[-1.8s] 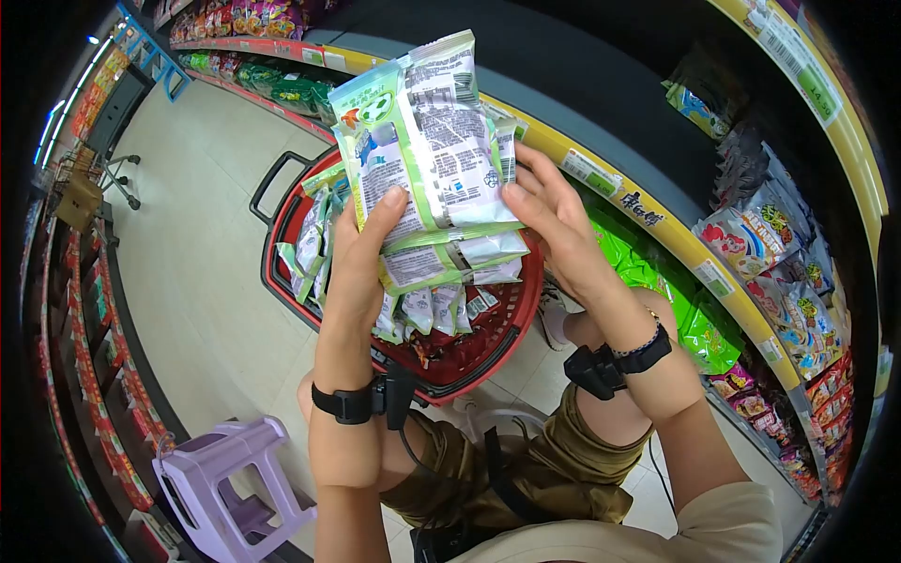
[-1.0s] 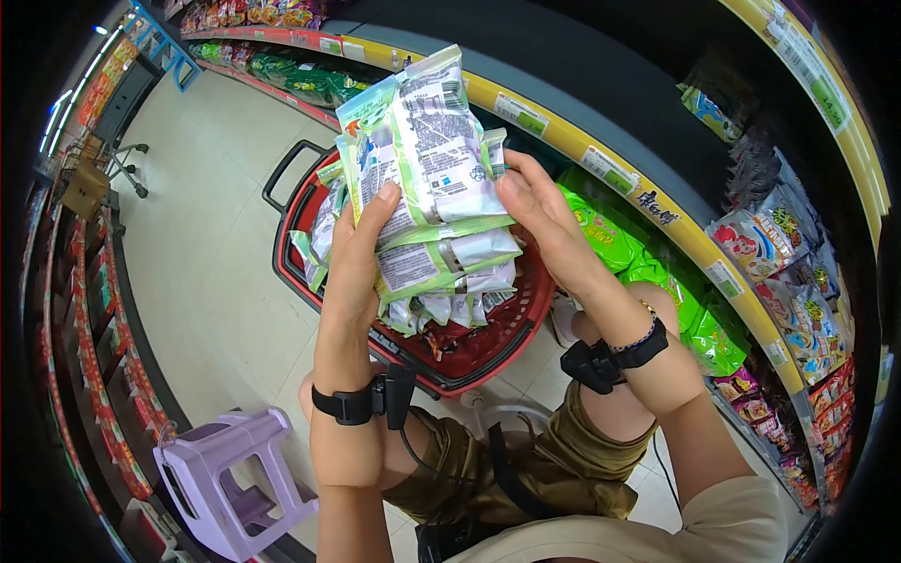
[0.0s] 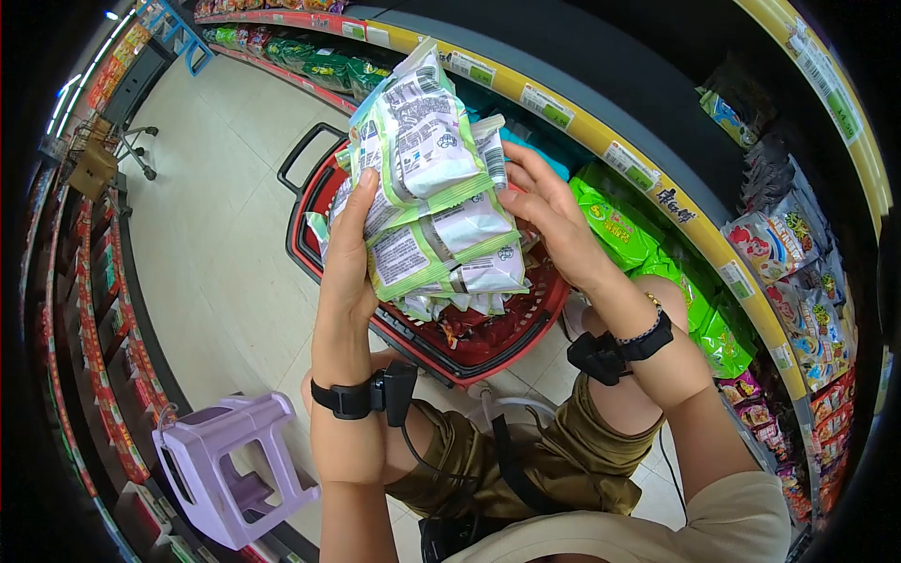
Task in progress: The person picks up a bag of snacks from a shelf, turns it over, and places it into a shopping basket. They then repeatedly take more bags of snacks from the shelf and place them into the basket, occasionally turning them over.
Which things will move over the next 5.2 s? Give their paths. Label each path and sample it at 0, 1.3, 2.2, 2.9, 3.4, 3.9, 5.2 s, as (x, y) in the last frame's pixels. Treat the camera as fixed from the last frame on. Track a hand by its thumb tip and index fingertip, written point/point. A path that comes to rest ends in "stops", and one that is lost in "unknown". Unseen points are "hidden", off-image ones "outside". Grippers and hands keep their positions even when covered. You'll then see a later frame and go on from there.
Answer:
bunch of green snack bags: (429, 176) (395, 208) (439, 234) (439, 234) (439, 234) (439, 234) hidden
bunch of green snack bags: (732, 110) (732, 110) (732, 110) (730, 106) (681, 78) (592, 43) (489, 182)
left hand: (368, 171)/(403, 170) (378, 203)/(352, 176) (517, 185)/(503, 144) (585, 252)/(590, 212) (588, 241)/(590, 203) (554, 185)/(558, 177) (414, 178)/(444, 163)
right hand: (502, 193)/(489, 144) (381, 259)/(387, 183) (646, 142)/(670, 117) (702, 39)/(722, 25) unknown

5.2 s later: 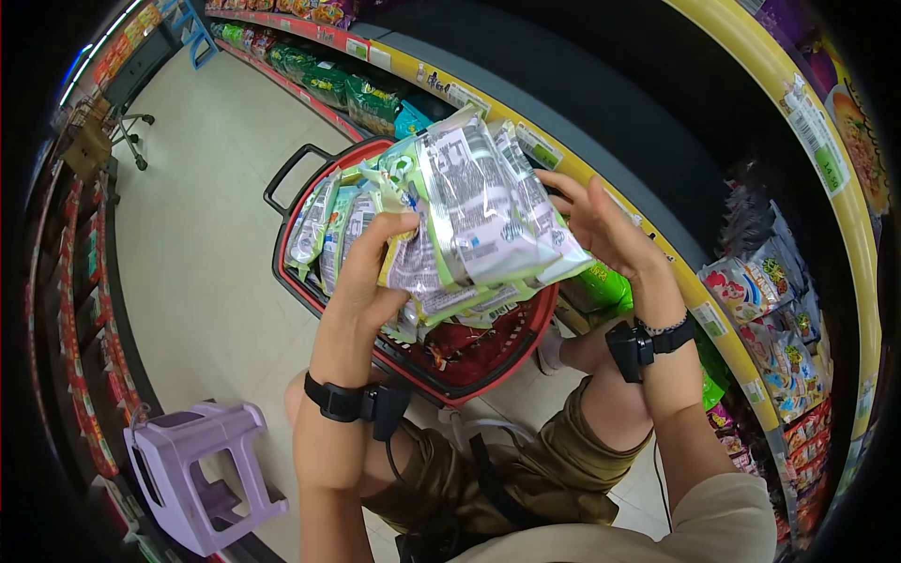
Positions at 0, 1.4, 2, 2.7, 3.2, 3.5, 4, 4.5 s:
left hand: (406, 214)/(436, 200) (402, 181)/(448, 184) (389, 180)/(432, 179) (378, 198)/(421, 189) (374, 192)/(418, 185) (358, 188)/(405, 165) (362, 190)/(407, 172) (424, 197)/(434, 194)
right hand: (588, 168)/(528, 184) (549, 227)/(528, 196) (554, 227)/(528, 190) (568, 225)/(534, 179) (571, 234)/(541, 175) (586, 247)/(546, 163) (590, 258)/(543, 162) (560, 221)/(538, 190)

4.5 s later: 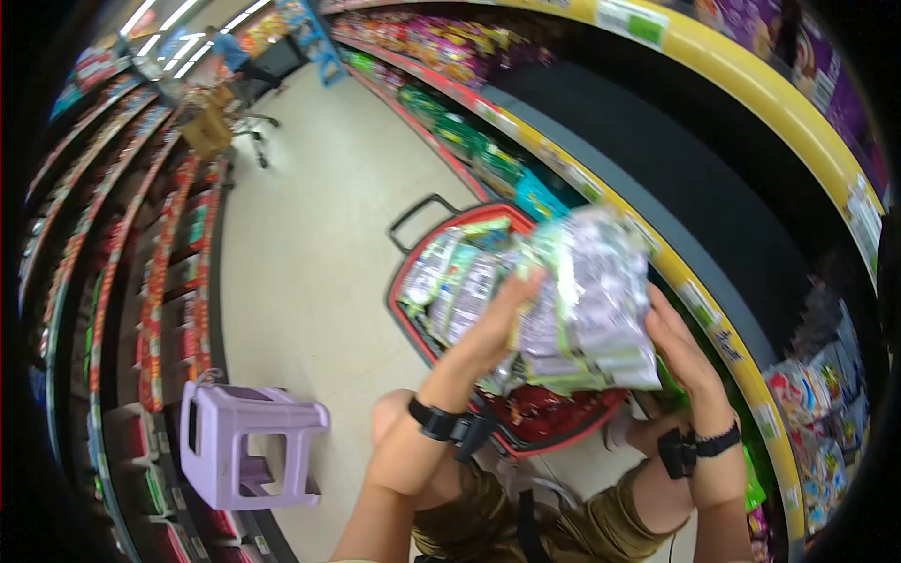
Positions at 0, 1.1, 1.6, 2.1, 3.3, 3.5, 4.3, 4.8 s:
bunch of green snack bags: (584, 303) (574, 377) (560, 359) (563, 358) (549, 370) stops
bunch of silver-blue snack bags: (800, 390) (800, 390) (800, 390) (800, 390) (800, 390) (809, 384) (807, 442) outside
left hand: (534, 273)/(543, 268) (541, 353)/(541, 333) (583, 454)/(601, 380) (557, 430)/(569, 413) (611, 483)/(634, 455) (620, 493)/(645, 464) (663, 507)/(670, 479) outside/(716, 562)
right hand: (642, 313)/(632, 279) (585, 367)/(606, 316) (587, 345)/(597, 319) (607, 314)/(606, 306) (830, 368)/(859, 342) (817, 396)/(843, 365) (844, 452)/(852, 430) (772, 561)/(759, 552)

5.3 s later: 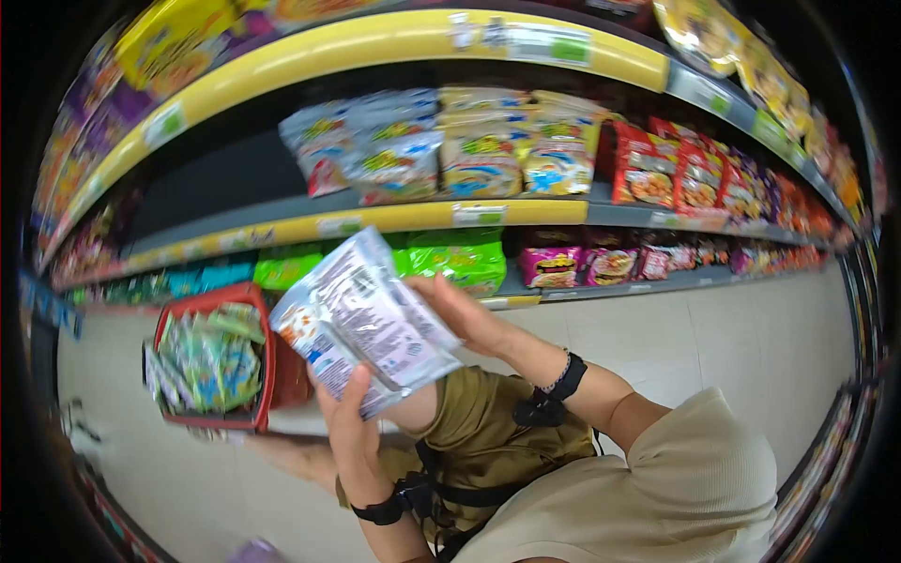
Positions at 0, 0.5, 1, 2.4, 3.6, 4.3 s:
bunch of silver-blue snack bags: (366, 324) (367, 309) (364, 318) (345, 330) (334, 270) (204, 302)
left hand: (359, 369)/(335, 340) (351, 348)/(351, 332) (343, 343)/(353, 326) (302, 363)/(315, 347) (337, 294)/(305, 275) (234, 326)/(208, 309)
right hand: (430, 273)/(385, 283) (413, 339)/(404, 305) (418, 344)/(406, 301) (415, 316)/(397, 319) (384, 297)/(390, 259) (249, 336)/(224, 302)

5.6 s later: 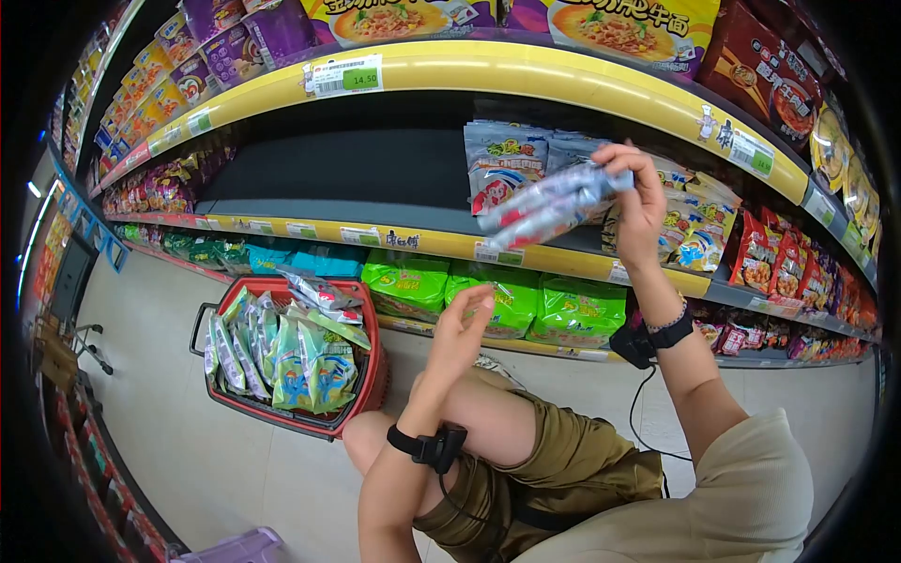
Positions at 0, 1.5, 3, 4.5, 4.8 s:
bunch of silver-blue snack bags: (553, 205) (445, 286) (390, 308) (258, 340) (258, 340)
bunch of silver-blue snack bags: (504, 167) (504, 167) (504, 167) (495, 178) (478, 183)
left hand: (492, 303)/(487, 287) (416, 301)/(430, 282) (351, 327)/(371, 309) (420, 295)/(396, 267) (421, 289)/(398, 265)
right hand: (614, 174)/(610, 171) (497, 353)/(494, 281) (460, 335)/(445, 304) (488, 158)/(489, 123) (491, 158)/(480, 148)

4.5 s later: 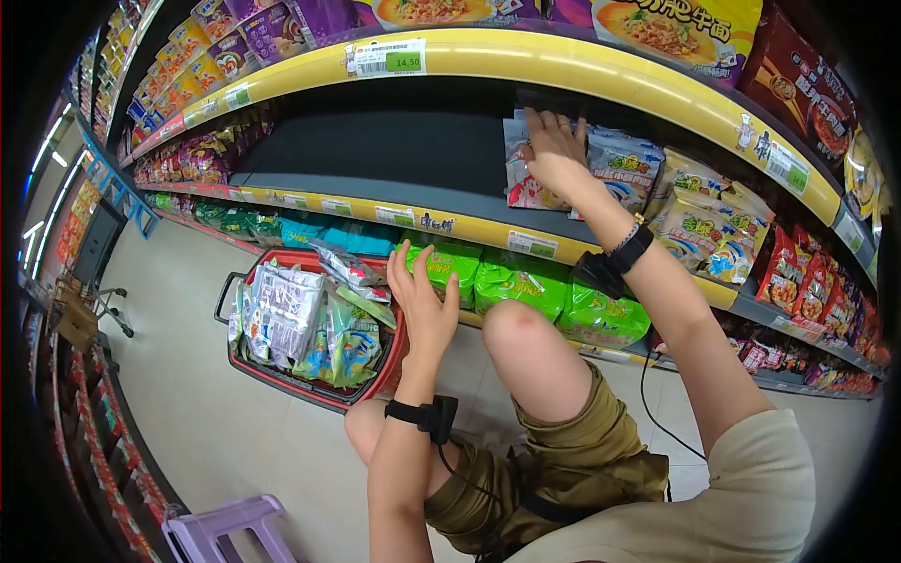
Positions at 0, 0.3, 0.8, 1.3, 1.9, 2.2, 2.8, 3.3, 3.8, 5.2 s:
bunch of silver-blue snack bags: (534, 169) (516, 172) (446, 282) (389, 286) (410, 291) (410, 292) (404, 293) (408, 299) (422, 313) (265, 325)
left hand: (450, 278)/(430, 249) (452, 273)/(431, 247) (407, 282)/(436, 271) (344, 298)/(372, 274) (355, 298)/(382, 276) (353, 297)/(381, 277) (380, 296)/(387, 284) (385, 292)/(399, 284) (416, 300)/(414, 293) (318, 338)/(281, 327)
right hand: (528, 148)/(531, 114) (531, 148)/(521, 137) (463, 217)/(437, 206) (463, 299)/(451, 284) (494, 312)/(489, 285) (496, 322)/(484, 283) (468, 327)/(487, 271) (466, 334)/(481, 274) (471, 310)/(478, 283) (369, 305)/(369, 283)

